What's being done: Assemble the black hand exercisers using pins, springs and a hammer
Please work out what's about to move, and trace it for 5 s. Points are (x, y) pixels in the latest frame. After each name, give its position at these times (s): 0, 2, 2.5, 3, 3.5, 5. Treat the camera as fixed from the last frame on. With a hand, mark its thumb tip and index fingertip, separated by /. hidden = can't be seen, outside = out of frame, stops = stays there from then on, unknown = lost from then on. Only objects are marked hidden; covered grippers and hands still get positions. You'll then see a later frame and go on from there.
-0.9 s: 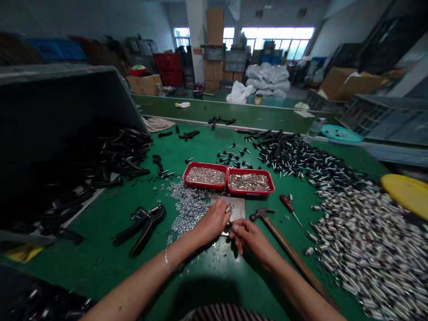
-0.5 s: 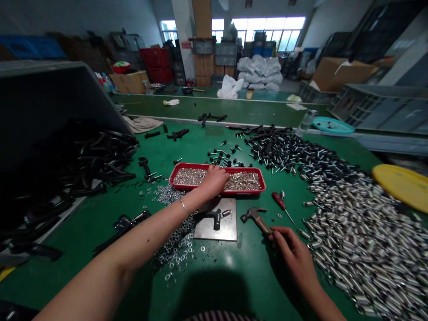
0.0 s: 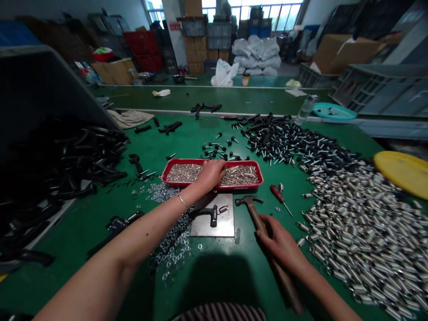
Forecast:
wooden-handled claw hammer: (266, 239) (249, 247) stops
black exerciser handle with spring: (209, 213) (211, 210) (207, 226) (218, 246) (218, 241) (210, 224)
black hooked exerciser handle: (136, 164) (132, 162) (165, 219) (197, 239) (200, 229) (200, 214)
left hand: (223, 170)/(226, 169) (143, 153)/(133, 154) (166, 196)/(175, 197) (200, 215)/(210, 222) (206, 215)/(210, 219) (223, 174)/(223, 179)
right hand: (259, 231)/(258, 219) (230, 207)/(228, 205) (210, 207)/(211, 214) (216, 220)/(217, 220) (215, 218)/(217, 218) (231, 177)/(232, 177)

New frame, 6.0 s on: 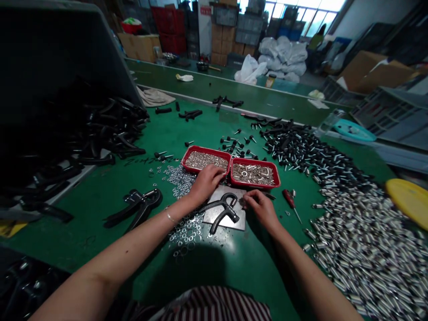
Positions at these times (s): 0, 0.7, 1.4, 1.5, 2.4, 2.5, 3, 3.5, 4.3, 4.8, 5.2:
wooden-handled claw hammer: (280, 245) (280, 245) (272, 234) (276, 235) (266, 230) (273, 241) (264, 247) stops
red-handled awl: (291, 202) (291, 202) (291, 202) (291, 202) (291, 202) (291, 202) (293, 198) (248, 190) (227, 186) (245, 189) (233, 185)
black exerciser handle with spring: (224, 215) (223, 215) (226, 213) (224, 214) (227, 211) (228, 205) (221, 216) (217, 212) stops
black hooked exerciser handle: (215, 204) (219, 203) (228, 198) (228, 199) (224, 200) (225, 199) (236, 217) (232, 213) (231, 216) stops
left hand: (224, 175)/(226, 173) (222, 197)/(221, 200) (228, 201)/(224, 202) (228, 201)/(225, 203) (229, 214)/(224, 189) (228, 209)/(226, 188) (226, 214)/(222, 199) (223, 210)/(221, 199) stops
right hand: (245, 196)/(244, 197) (239, 193)/(240, 196) (262, 212)/(269, 209) (267, 215)/(272, 215) (260, 218)/(256, 220) (269, 219)/(265, 222) (293, 202)/(297, 203) (245, 189)/(246, 188) (231, 180)/(229, 185) (240, 190)/(241, 190) (231, 187)/(230, 187)

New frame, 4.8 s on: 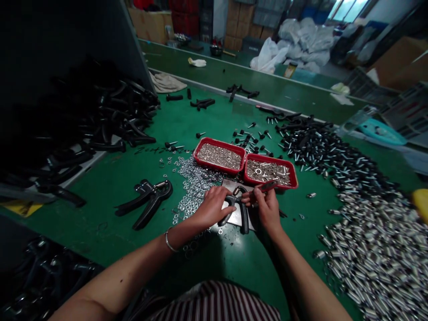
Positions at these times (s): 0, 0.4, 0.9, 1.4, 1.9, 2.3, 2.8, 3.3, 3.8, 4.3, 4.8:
red-handled awl: (262, 189) (253, 185) (290, 210) stops
left hand: (234, 208)/(233, 196) (235, 206)/(232, 197) (219, 156)/(219, 156) (210, 149)/(211, 150) (217, 160)/(219, 159) (238, 197)/(238, 197) (230, 191)/(230, 191) (215, 210)/(217, 208) (211, 208)/(212, 209) (208, 207)/(209, 204) (209, 205)/(210, 202)
right hand: (257, 189)/(256, 189) (250, 186)/(249, 186) (292, 203)/(293, 201) (229, 160)/(230, 162) (233, 157)/(232, 158) (268, 202)/(268, 203) (262, 204)/(260, 206) (240, 200)/(240, 201) (244, 205)/(238, 201) (251, 238)/(244, 230) (249, 234)/(243, 229)

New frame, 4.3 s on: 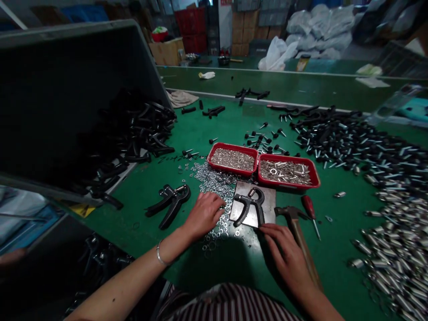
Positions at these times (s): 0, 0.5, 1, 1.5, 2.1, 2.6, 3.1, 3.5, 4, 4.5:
left hand: (223, 209)/(224, 206) (224, 207)/(225, 204) (231, 213)/(229, 214) (214, 199)/(215, 198) (223, 205)/(222, 207) (224, 208)/(221, 207) (223, 205)/(223, 204) (237, 200)/(235, 201) (252, 197)/(248, 198) (254, 202)/(251, 203)
right hand: (268, 240)/(260, 231) (266, 236)/(259, 231) (265, 235)/(260, 231) (265, 235)/(260, 230) (266, 234)/(259, 230) (267, 235)/(260, 230) (267, 234)/(260, 230) (274, 233)/(267, 229) (281, 236)/(275, 231) (283, 237)/(276, 231)

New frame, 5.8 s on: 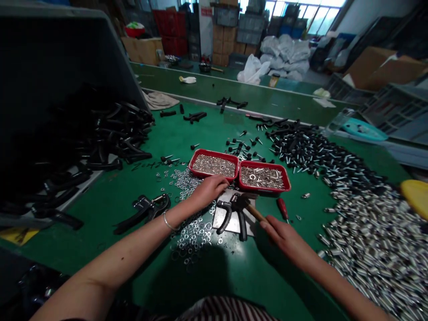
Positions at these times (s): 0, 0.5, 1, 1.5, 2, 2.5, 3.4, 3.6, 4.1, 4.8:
wooden-handled claw hammer: (267, 226) (281, 231) (282, 232) (280, 230) (270, 208) (265, 227) (301, 268) stops
black exerciser handle with spring: (227, 214) (228, 214) (228, 216) (227, 219) (231, 211) (227, 212) (141, 210) stops
black hooked exerciser handle: (242, 219) (244, 219) (245, 222) (246, 223) (245, 223) (241, 226) (151, 222) stops
silver coil spring: (306, 195) (306, 195) (306, 195) (306, 195) (306, 195) (306, 195) (306, 195) (309, 195) (289, 209) (244, 218)
left hand: (229, 183)/(230, 185) (238, 191)/(238, 192) (237, 193)/(238, 194) (239, 198)/(236, 196) (236, 217)/(237, 209) (232, 223)/(226, 218) (172, 225)/(177, 222) (172, 222)/(177, 223) (206, 214)/(202, 214) (242, 221)/(242, 218)
right hand: (262, 224)/(266, 235) (274, 228)/(269, 235) (273, 228)/(268, 234) (272, 225)/(271, 237) (261, 206)/(263, 213) (264, 231)/(267, 238) (301, 234)/(294, 226) (317, 205)/(311, 200) (298, 207)/(293, 203) (247, 219)/(244, 216)

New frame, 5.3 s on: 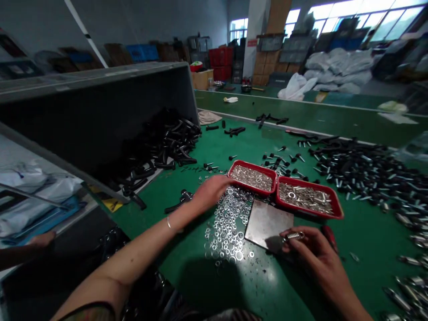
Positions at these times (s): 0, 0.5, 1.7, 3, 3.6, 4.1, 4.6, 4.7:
silver coil spring: (294, 236) (294, 239) (289, 241) (261, 208) (263, 208) (269, 212) (266, 207) (268, 211)
black plastic exerciser handle: hidden (185, 158) (276, 259) (270, 228) (271, 228) (275, 235) (276, 235) (278, 240)
black-knobbed adjustment screw: hidden hidden hidden hidden hidden (352, 195) (315, 218) (288, 225)
left hand: (224, 188)/(232, 184) (185, 159)/(183, 162) (285, 268)/(291, 253) (271, 210)/(271, 211) (278, 214)/(275, 212) (282, 216)/(279, 220) (277, 209)/(276, 214) (281, 213)/(281, 215)
right hand: (291, 239)/(290, 230) (294, 243)/(293, 238) (289, 246)/(289, 243) (276, 221)/(276, 220) (275, 233)/(270, 217) (354, 199)/(353, 192) (328, 216)/(327, 206) (295, 227)/(296, 217)

